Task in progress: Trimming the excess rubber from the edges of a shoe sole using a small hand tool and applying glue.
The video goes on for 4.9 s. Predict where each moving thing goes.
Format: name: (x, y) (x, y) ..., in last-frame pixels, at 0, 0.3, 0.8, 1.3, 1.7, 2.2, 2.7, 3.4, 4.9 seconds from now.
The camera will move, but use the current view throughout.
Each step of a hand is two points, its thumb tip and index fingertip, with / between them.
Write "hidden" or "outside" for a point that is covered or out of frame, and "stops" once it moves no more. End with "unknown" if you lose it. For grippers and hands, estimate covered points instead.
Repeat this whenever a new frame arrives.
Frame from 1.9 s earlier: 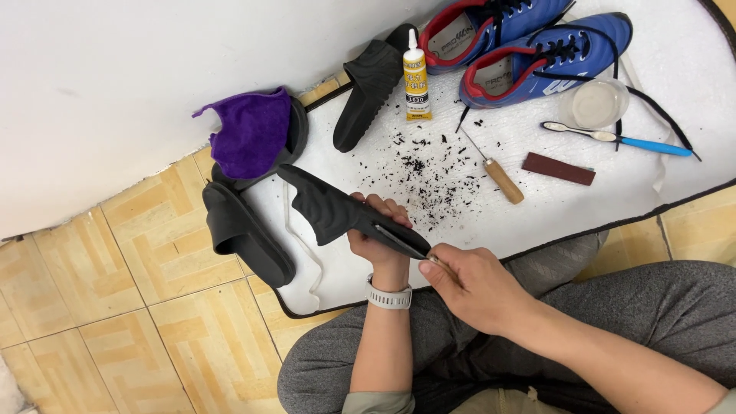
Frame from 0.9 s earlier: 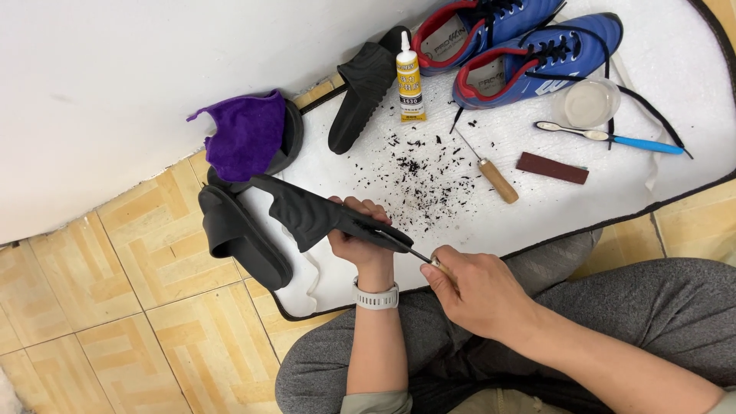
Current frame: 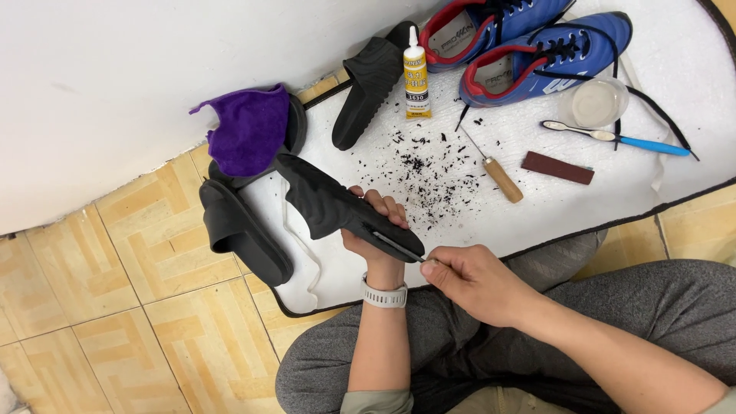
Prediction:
black rubber slide sandal: (344, 209) (345, 211) (343, 206) (344, 206) (343, 204) (328, 211) (340, 210) (344, 206) (338, 200)
wooden-handled metal trimming tool: (424, 261) (420, 266) (425, 261) (419, 262) (425, 256) (436, 272) (423, 263) (423, 263) (430, 252)
right hand: (430, 263)/(431, 287) (426, 267)/(427, 294) (431, 261)/(435, 289) (418, 263)/(426, 290) (421, 260)/(432, 270) (432, 277)/(462, 297) (428, 263)/(433, 292) (425, 263)/(433, 293) (424, 259)/(447, 259)

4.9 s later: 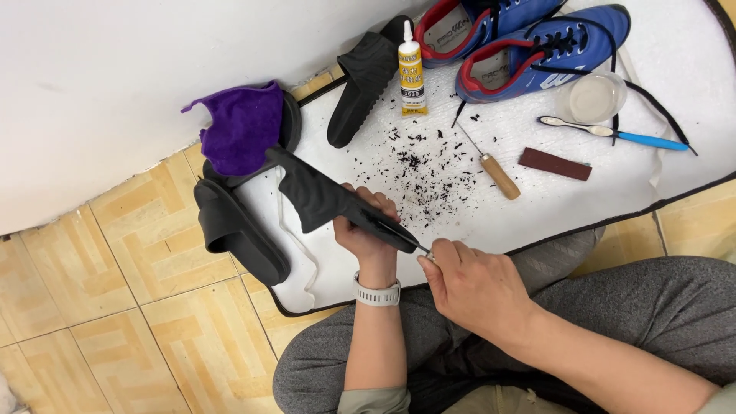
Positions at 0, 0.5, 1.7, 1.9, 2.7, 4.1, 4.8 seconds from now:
black rubber slide sandal: (335, 200) (333, 204) (336, 211) (335, 209) (342, 205) (328, 201) (356, 190)
wooden-handled metal trimming tool: (429, 253) (432, 263) (419, 271) (423, 270) (420, 261) (437, 262) (463, 223)
left hand: (348, 206)/(357, 192) (341, 207)/(354, 193) (341, 214)/(352, 195) (342, 215)/(352, 195) (346, 207)/(357, 192) (340, 203)/(342, 192) (359, 195)/(376, 203)
right hand: (423, 260)/(446, 260) (428, 271)/(450, 270) (421, 270)/(431, 299) (426, 271)/(435, 300) (423, 262)/(427, 290) (429, 268)/(446, 270) (456, 230)/(470, 222)

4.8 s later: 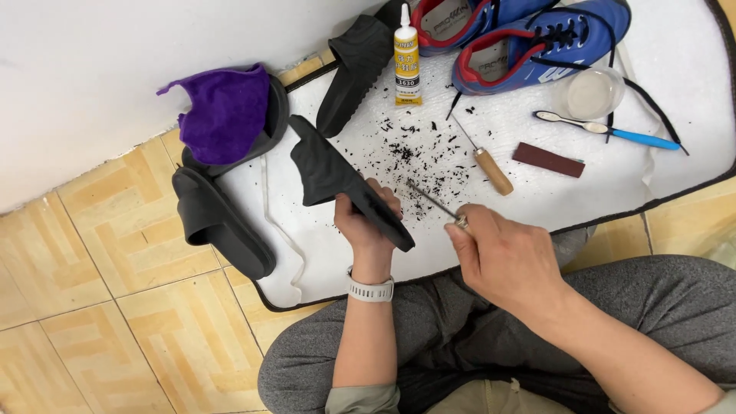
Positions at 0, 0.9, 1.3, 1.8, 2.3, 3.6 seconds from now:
black rubber slide sandal: (346, 182) (330, 203) (335, 203) (339, 198) (331, 196) (373, 178)
wooden-handled metal trimming tool: (458, 219) (414, 264) (408, 266) (412, 261) (427, 225) (427, 197)
left hand: (349, 187)/(366, 195) (338, 207)/(353, 187) (343, 208)/(360, 187) (349, 201)/(365, 185) (339, 195)/(345, 183) (372, 175)/(376, 183)
right hand: (452, 226)/(465, 218) (418, 280)/(417, 266) (407, 276)/(409, 268) (411, 270)/(414, 261) (421, 242)/(420, 222) (424, 206)/(422, 196)

